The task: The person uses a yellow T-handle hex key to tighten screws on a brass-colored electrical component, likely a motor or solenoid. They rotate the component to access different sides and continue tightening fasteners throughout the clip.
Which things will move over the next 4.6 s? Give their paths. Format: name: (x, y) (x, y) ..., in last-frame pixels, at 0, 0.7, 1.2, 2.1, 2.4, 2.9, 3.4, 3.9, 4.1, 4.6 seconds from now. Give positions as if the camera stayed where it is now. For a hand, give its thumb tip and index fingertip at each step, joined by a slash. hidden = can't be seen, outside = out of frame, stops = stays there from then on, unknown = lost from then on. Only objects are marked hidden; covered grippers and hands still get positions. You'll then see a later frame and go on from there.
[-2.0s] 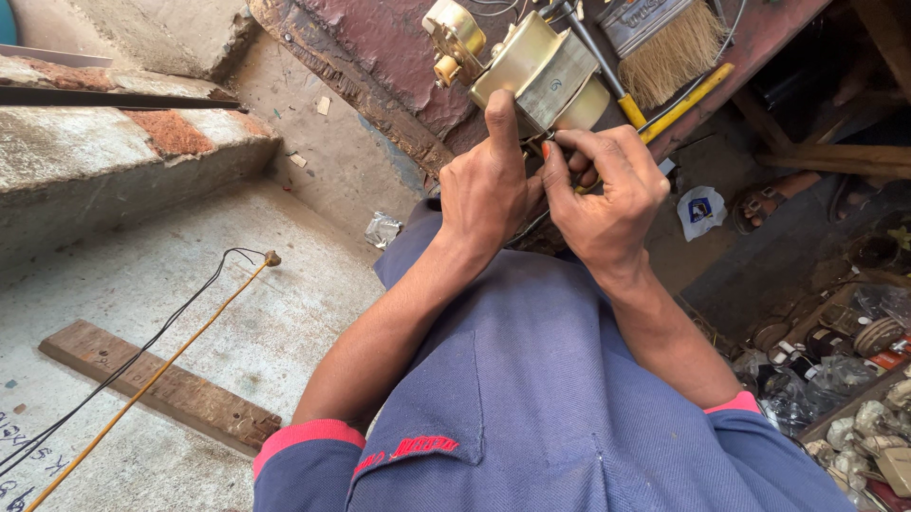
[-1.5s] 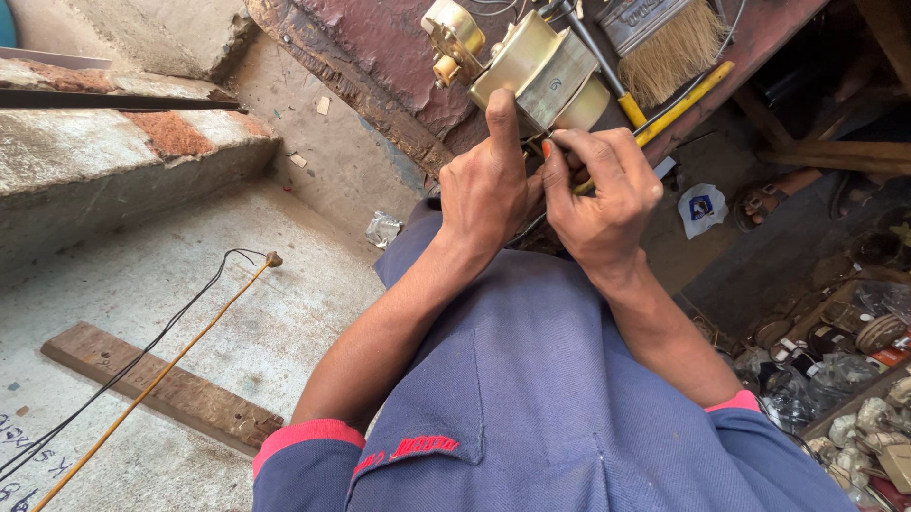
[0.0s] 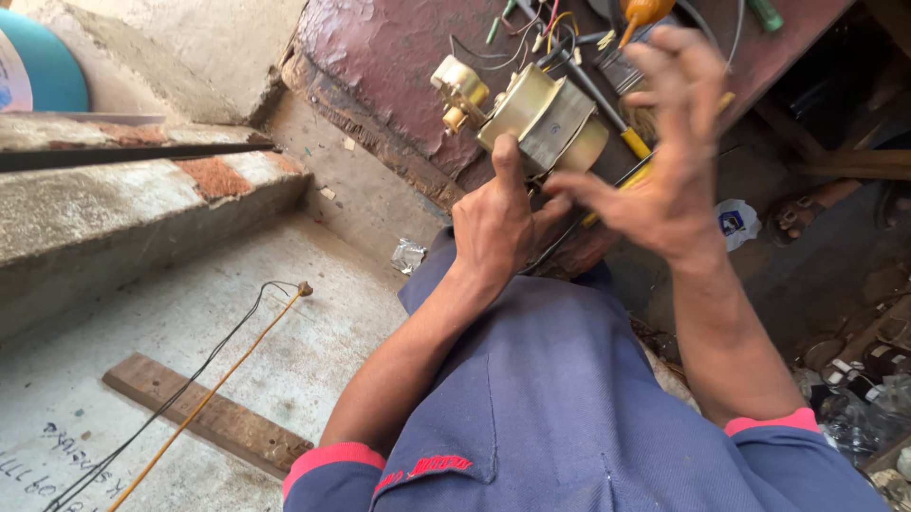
brass-colored electric motor: (544, 122) (547, 134) (548, 135) (538, 147) (540, 146) (542, 141) (546, 140) (553, 138) stops
yellow T-handle wrench: (628, 134) (628, 134) (628, 134) (628, 134) (628, 134) (671, 192) (728, 300) (756, 374) (728, 361) (734, 343)
left hand: (565, 198)/(509, 136) (570, 197)/(507, 141) (564, 203)/(509, 142) (555, 206)/(493, 162) (556, 205)/(495, 161) (560, 203)/(492, 153) (566, 201)/(506, 154) stops
right hand: (554, 179)/(640, 63) (621, 122)/(698, 51) (560, 195)/(629, 89) (686, 153)/(701, 145) (649, 182)/(679, 154) (685, 222)/(704, 190) (750, 296)/(728, 287) (785, 389)/(763, 374) (745, 368)/(724, 350) (723, 351)/(729, 337)

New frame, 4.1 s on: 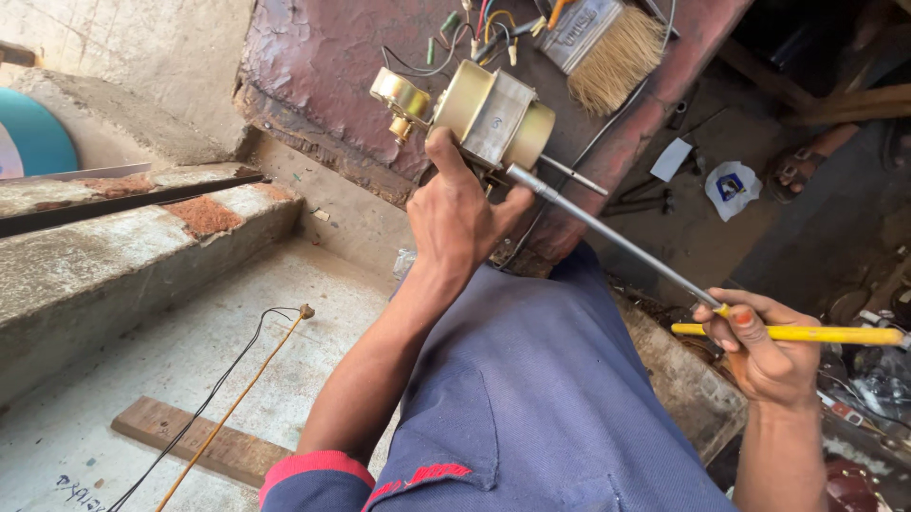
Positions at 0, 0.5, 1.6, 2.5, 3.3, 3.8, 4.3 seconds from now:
yellow T-handle wrench: (716, 306) (716, 284) (710, 274) (704, 274) (718, 272) (705, 302) (705, 282)
right hand: (742, 310)/(719, 297) (708, 297)/(712, 281) (744, 312)/(791, 261) (744, 287)/(766, 263) (690, 286)/(716, 255) (752, 297)/(695, 294) (765, 267)/(696, 274)

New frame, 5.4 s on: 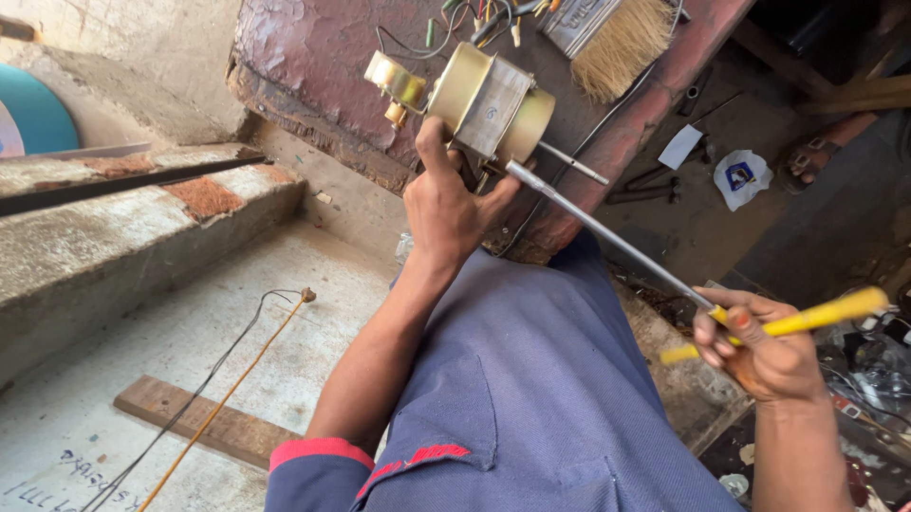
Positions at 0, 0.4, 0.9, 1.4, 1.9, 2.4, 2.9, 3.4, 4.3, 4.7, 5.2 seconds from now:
yellow T-handle wrench: (713, 309) (699, 282) (707, 287) (707, 293) (706, 296) (685, 284) (691, 279) (695, 277) (695, 270) (696, 266) (691, 279)
left hand: (519, 165)/(442, 123) (514, 165)/(441, 119) (514, 170)/(441, 120) (512, 171)/(438, 117) (512, 172)/(444, 121) (517, 168)/(440, 117) (507, 172)/(439, 117) (511, 173)/(437, 109) (477, 153)/(443, 109) stops
right hand: (740, 309)/(703, 290) (691, 287)/(703, 270) (720, 277)/(704, 266) (722, 275)/(694, 271) (726, 292)/(680, 277) (688, 292)/(687, 276) (677, 282)/(679, 260) (691, 290)/(687, 261) (696, 279)/(692, 255) (699, 278)/(693, 251) (704, 285)/(677, 261)

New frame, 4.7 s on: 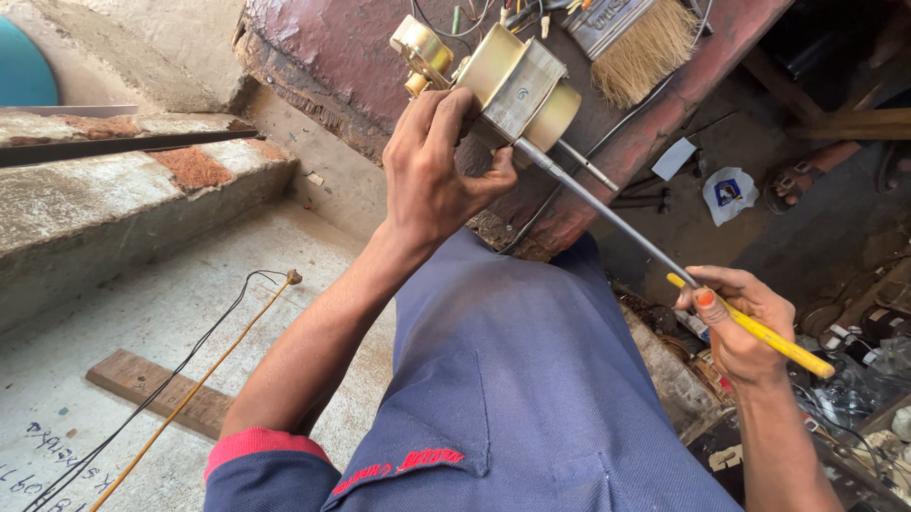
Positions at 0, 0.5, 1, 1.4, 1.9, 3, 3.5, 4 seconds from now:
brass-colored electric motor: (515, 90) (515, 90) (496, 107) (495, 115) (487, 120) (517, 109) stops
yellow T-handle wrench: (695, 284) (693, 298) (841, 248) (684, 185) (626, 156) (671, 105) stops
left hand: (499, 147)/(472, 101) (500, 148)/(476, 99) (492, 165)/(459, 119) (488, 165)/(465, 123) (478, 167)/(451, 126) (500, 174)/(447, 127) (544, 213)/(534, 164) (621, 261)/(632, 222)
right hand: (700, 297)/(696, 271) (701, 304)/(676, 279) (830, 260)/(801, 230) (669, 203)/(652, 188) (604, 208)/(591, 222) outside (659, 104)/(654, 85) (652, 258)/(634, 242)

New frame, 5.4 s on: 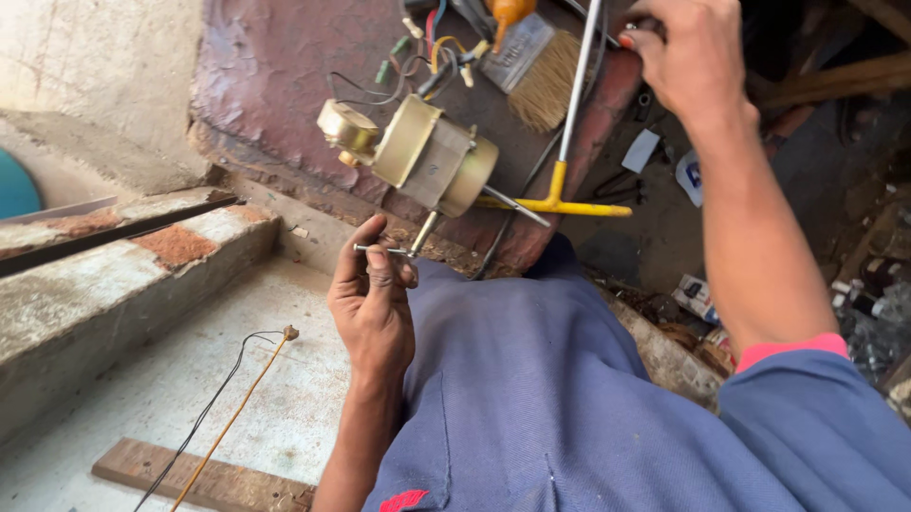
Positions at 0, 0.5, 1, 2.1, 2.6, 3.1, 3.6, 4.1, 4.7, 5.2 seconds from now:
brass-colored electric motor: (433, 156) (425, 156) (471, 136) (418, 148) (451, 147) (460, 163) (461, 173) (462, 178) (456, 175) (453, 175)
thin silver bolt: (382, 250) (353, 235) (388, 194) (471, 219) (542, 167) (513, 125) hidden hidden hidden hidden
left hand: (377, 254)/(379, 223) (357, 241)/(347, 213) (384, 198)/(368, 176) (459, 233)/(448, 215) (488, 201)/(410, 102) (466, 222)/(437, 108) (453, 234)/(451, 127) (453, 237)/(453, 131) (454, 233)/(447, 128) (452, 235)/(443, 127)
right hand: (630, 33)/(638, 12) (401, 218)/(402, 109) (445, 184)/(457, 100) (484, 227)/(483, 180) (549, 179)/(536, 145) (518, 123)/(525, 107) (489, 125)/(493, 120) (489, 133)/(484, 120) (493, 153)/(484, 136) (606, 128)/(611, 104)

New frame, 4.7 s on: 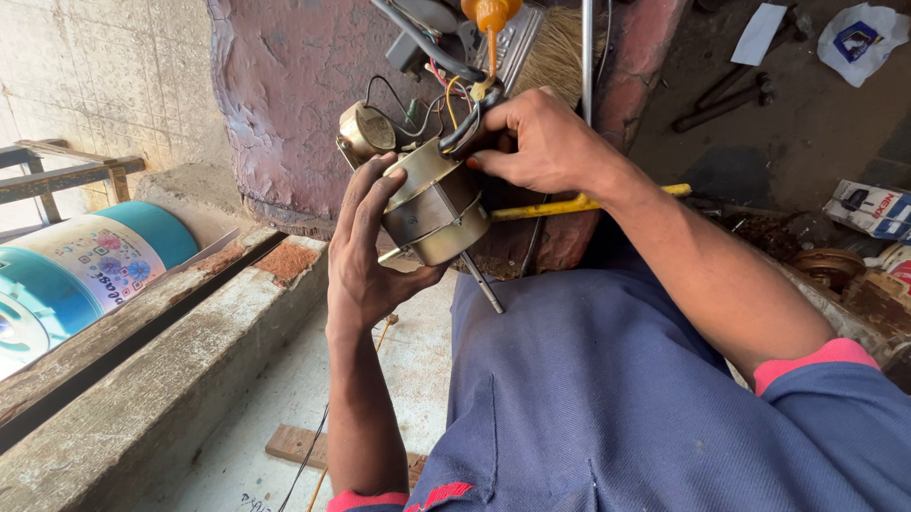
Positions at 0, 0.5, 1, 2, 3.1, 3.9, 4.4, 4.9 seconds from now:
brass-colored electric motor: (431, 203) (428, 205) (431, 195) (400, 167) (382, 172) (414, 186) (419, 183) (424, 183)
small silver nut: outside outside outside outside (553, 85) (467, 153) (474, 151) (482, 144)
left hand: (450, 255)/(399, 170) (448, 257)/(396, 171) (445, 259)/(398, 148) (455, 182)/(436, 141) (436, 189)/(324, 134) (487, 196)/(374, 143) (502, 193)/(382, 145) (497, 179)/(388, 146)
right hand: (475, 160)/(464, 143) (576, 115)/(577, 83) (491, 256)/(489, 213) (625, 106)/(623, 92) (558, 88)/(555, 70) (471, 167)/(473, 147) (479, 157)/(482, 148) (476, 153)/(490, 144)

